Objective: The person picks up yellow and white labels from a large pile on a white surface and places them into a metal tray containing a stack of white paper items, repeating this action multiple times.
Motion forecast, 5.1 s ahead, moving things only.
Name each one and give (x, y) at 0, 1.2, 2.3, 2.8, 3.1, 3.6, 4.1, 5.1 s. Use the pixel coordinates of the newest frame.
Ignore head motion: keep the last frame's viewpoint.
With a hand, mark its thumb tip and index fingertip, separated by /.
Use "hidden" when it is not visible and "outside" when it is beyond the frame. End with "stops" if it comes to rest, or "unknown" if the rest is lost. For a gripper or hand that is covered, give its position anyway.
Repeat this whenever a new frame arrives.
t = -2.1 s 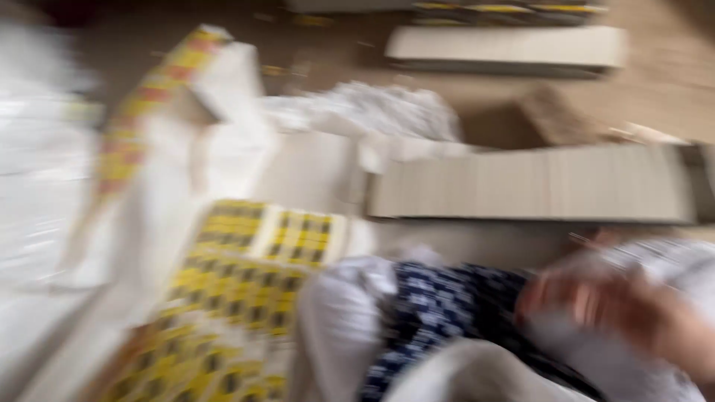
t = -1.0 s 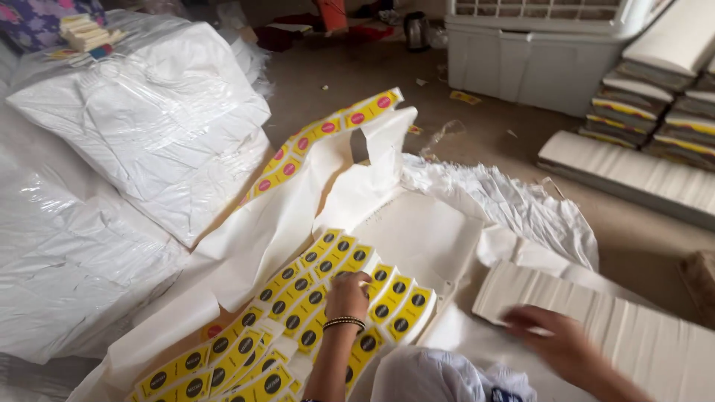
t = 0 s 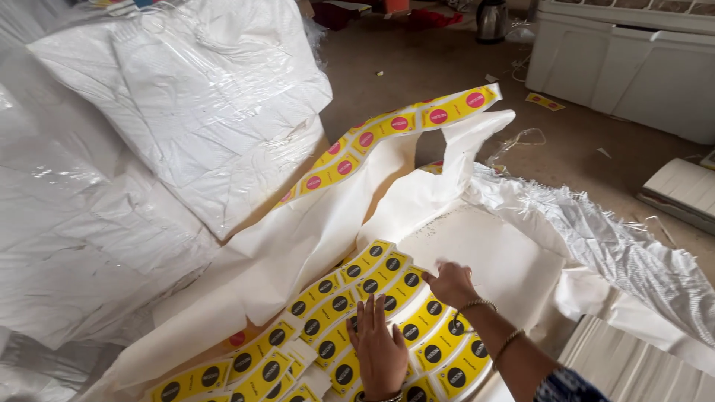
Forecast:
bunch of yellow Nescafe labels: (382, 276) (395, 272) (382, 261) (373, 260) (371, 265) (365, 261) (367, 263) (373, 266)
left hand: (395, 328)/(381, 297) (387, 268)/(358, 256) (353, 297)/(334, 277) (355, 299)/(336, 279) (358, 298)/(345, 276) (355, 294)/(324, 279) stops
right hand: (422, 276)/(435, 269) (425, 260)/(411, 270) (380, 220)/(394, 240) (369, 230)/(396, 242) (372, 221)/(395, 236) (362, 234)/(380, 239) (361, 234)/(374, 235) (385, 235)/(397, 237)

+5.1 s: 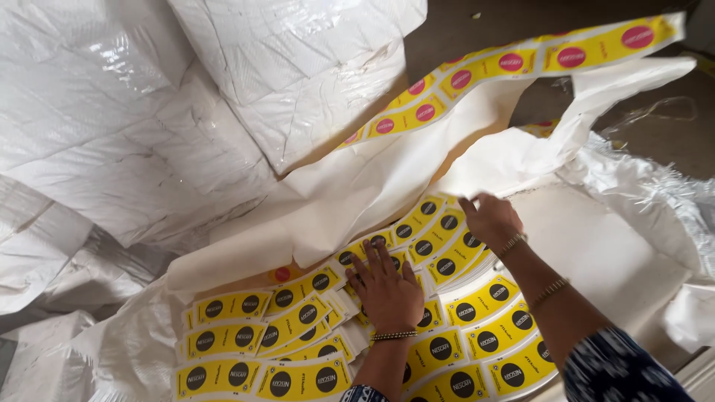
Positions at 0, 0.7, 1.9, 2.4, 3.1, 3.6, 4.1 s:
bunch of yellow Nescafe labels: (441, 238) (437, 237) (606, 362) outside outside hidden hidden
left hand: (406, 264)/(376, 241) (404, 264)/(375, 242) (411, 275)/(388, 246) outside outside unknown
right hand: (456, 203)/(469, 208) (447, 235)/(451, 226) (639, 386)/(639, 349) unknown

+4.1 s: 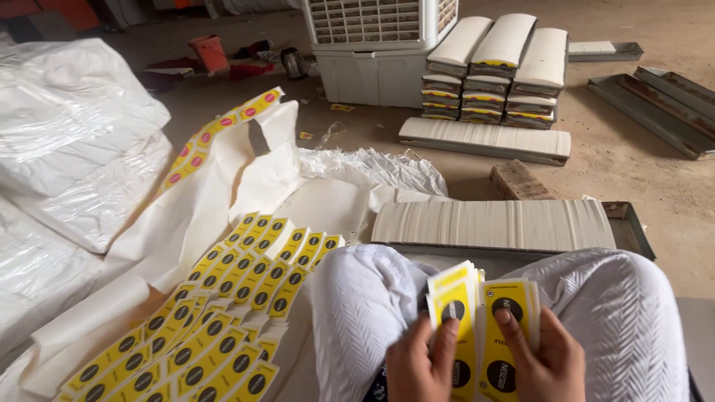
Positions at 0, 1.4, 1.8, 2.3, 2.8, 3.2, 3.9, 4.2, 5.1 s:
bunch of yellow Nescafe labels: (480, 333) (451, 328) (392, 307) (353, 315) (356, 317) (382, 318) (350, 321) (348, 318) (640, 218)
left hand: (450, 318)/(448, 319) (361, 320)/(370, 321) (361, 312)/(348, 296) (307, 336)/(322, 314) (338, 316)/(323, 296) (342, 313)/(338, 310) (327, 314)/(322, 300) (338, 311)/(324, 290) (478, 249)/(475, 237)
right hand: (502, 312)/(497, 304) (463, 296)/(462, 294) (385, 310)/(390, 292) (371, 318)/(358, 292) (371, 320)/(359, 297) (416, 312)/(407, 302) (372, 320)/(356, 294) (373, 319)/(354, 292) (621, 221)/(613, 218)

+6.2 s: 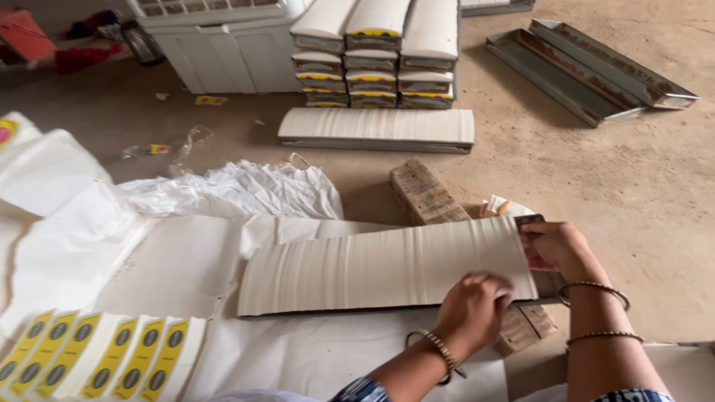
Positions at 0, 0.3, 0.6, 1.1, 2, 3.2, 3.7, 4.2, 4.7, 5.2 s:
bunch of yellow Nescafe labels: (523, 255) (518, 247) (518, 248) (526, 260) (540, 264) hidden hidden hidden hidden hidden
left hand: (508, 302)/(508, 298) (536, 297)/(549, 273) (538, 306)/(534, 278) (543, 301)/(522, 242) (475, 261)/(458, 226) (71, 368)/(52, 363) (77, 351)/(58, 345) outside outside outside
right hand: (522, 241)/(515, 232) (523, 248)/(511, 234) (522, 242)/(514, 229) (523, 233)/(520, 226) (542, 273)/(549, 239) unknown

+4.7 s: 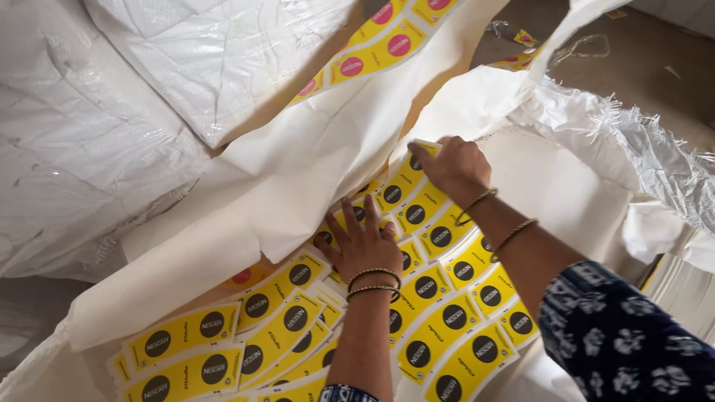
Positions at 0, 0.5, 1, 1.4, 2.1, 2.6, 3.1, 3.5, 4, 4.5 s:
second bunch of yellow Nescafe labels: (422, 203) (420, 198) (413, 201) (426, 198) (427, 193) (425, 192) (422, 193) (426, 190) (423, 197) (406, 181)
right hand: (413, 145)/(441, 155) (400, 149)/(423, 153) (402, 147)/(414, 155) (415, 152)/(425, 166) (418, 153)/(431, 167) (415, 152)/(428, 167) (414, 154)/(426, 168) (418, 136)/(433, 159) (479, 187)/(457, 185) (416, 207)/(417, 189)

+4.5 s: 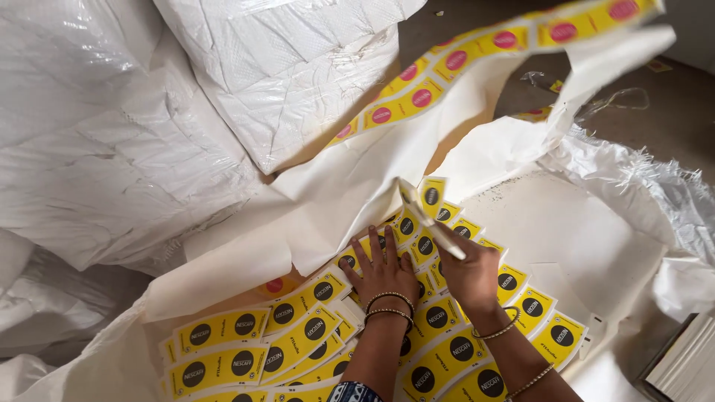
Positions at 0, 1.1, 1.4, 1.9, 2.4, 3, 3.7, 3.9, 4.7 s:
second bunch of yellow Nescafe labels: (430, 218) (443, 229) (499, 210) (670, 373) outside outside hidden hidden hidden
left hand: (404, 255)/(386, 227) (399, 257)/(374, 228) (397, 256)/(370, 229) (401, 262)/(382, 233) outside unknown
right hand: (439, 243)/(441, 226) (449, 231)/(457, 228) (503, 216)/(514, 211) (714, 398)/(698, 349) outside outside outside unknown

